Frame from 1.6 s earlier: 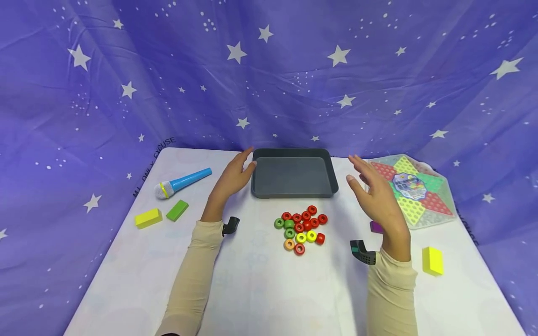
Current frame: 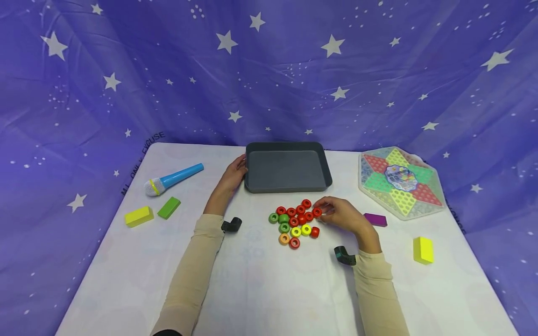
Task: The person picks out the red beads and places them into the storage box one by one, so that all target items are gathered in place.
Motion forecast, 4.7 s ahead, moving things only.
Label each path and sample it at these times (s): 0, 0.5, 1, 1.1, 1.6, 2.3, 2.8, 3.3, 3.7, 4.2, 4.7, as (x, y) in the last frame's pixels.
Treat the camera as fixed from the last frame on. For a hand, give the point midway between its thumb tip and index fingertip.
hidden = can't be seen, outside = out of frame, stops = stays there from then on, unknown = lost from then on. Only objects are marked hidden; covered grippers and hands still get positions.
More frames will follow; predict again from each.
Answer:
red bead: (317, 212) (325, 202) (315, 172) (309, 169) (281, 160) (262, 156) stops
right hand: (320, 216) (327, 204) (317, 174) (311, 171) (283, 161) (263, 160) (265, 155) (285, 147) (302, 162) (311, 191) (313, 205)

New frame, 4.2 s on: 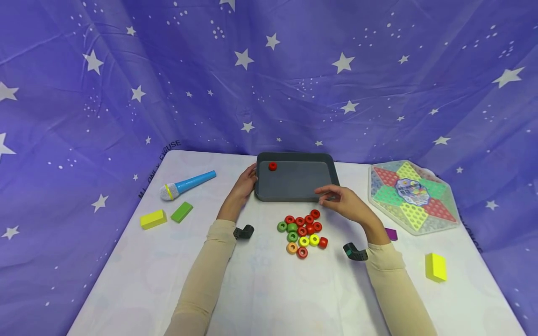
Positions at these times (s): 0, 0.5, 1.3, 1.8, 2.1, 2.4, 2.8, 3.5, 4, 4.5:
red bead: (315, 215) (315, 215) (315, 214) (316, 215) (318, 211) (317, 205) (315, 189) (301, 172) (291, 166) (287, 165)
right hand: (320, 200) (322, 214) (318, 217) (319, 218) (321, 214) (320, 209) (317, 192) (303, 174) (293, 167) (289, 166)

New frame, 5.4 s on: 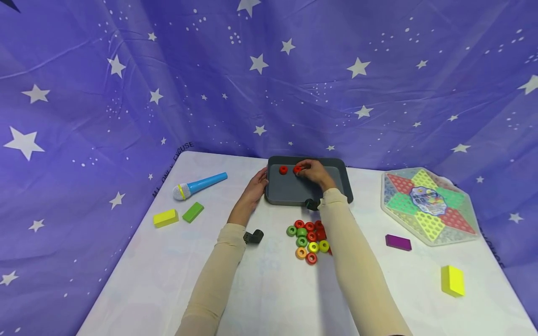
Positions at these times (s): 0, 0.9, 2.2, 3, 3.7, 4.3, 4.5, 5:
red bead: (328, 232) (328, 232) (328, 232) (328, 232) (328, 231) (330, 228) (331, 219) (330, 196)
right hand: (299, 171) (304, 166) (330, 187) (331, 229) (330, 234) (332, 230) (333, 221) (332, 197)

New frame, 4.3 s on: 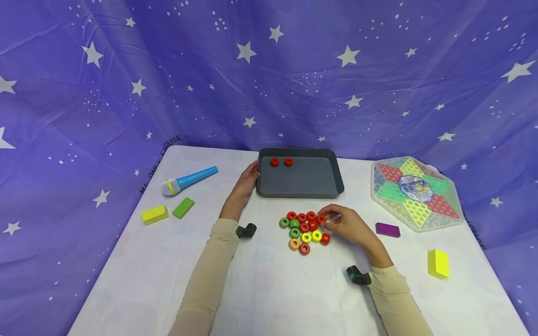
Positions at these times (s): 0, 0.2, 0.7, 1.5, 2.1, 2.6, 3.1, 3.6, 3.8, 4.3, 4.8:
red bead: (322, 219) (323, 211) (321, 188) (308, 164) stops
right hand: (324, 222) (325, 213) (324, 189) (310, 166) (307, 165) (307, 163) (307, 160) (310, 155) (311, 156) (315, 173) (326, 203)

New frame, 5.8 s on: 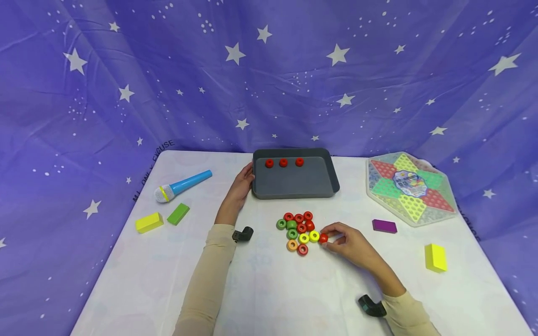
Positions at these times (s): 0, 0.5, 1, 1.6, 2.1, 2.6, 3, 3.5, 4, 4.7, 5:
red bead: (323, 239) (325, 234) (332, 203) (323, 169) (316, 158) (311, 160) (310, 159) stops
right hand: (326, 242) (328, 238) (334, 205) (324, 170) (316, 159) (312, 161) (311, 162) (309, 163) (309, 161) (308, 156) (309, 168)

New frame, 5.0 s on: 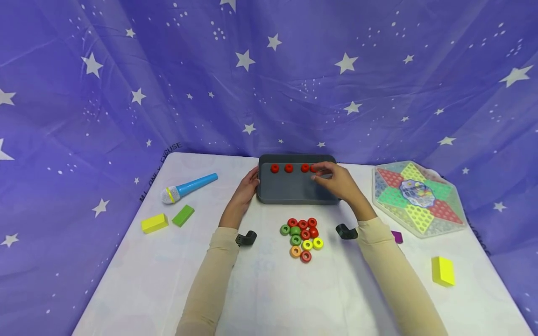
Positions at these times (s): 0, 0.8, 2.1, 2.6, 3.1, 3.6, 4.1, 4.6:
red bead: (312, 222) (312, 222) (314, 186) (312, 173) stops
right hand: (315, 174) (316, 223) (316, 188) (315, 174) (314, 175) (316, 175) (317, 172) (317, 167)

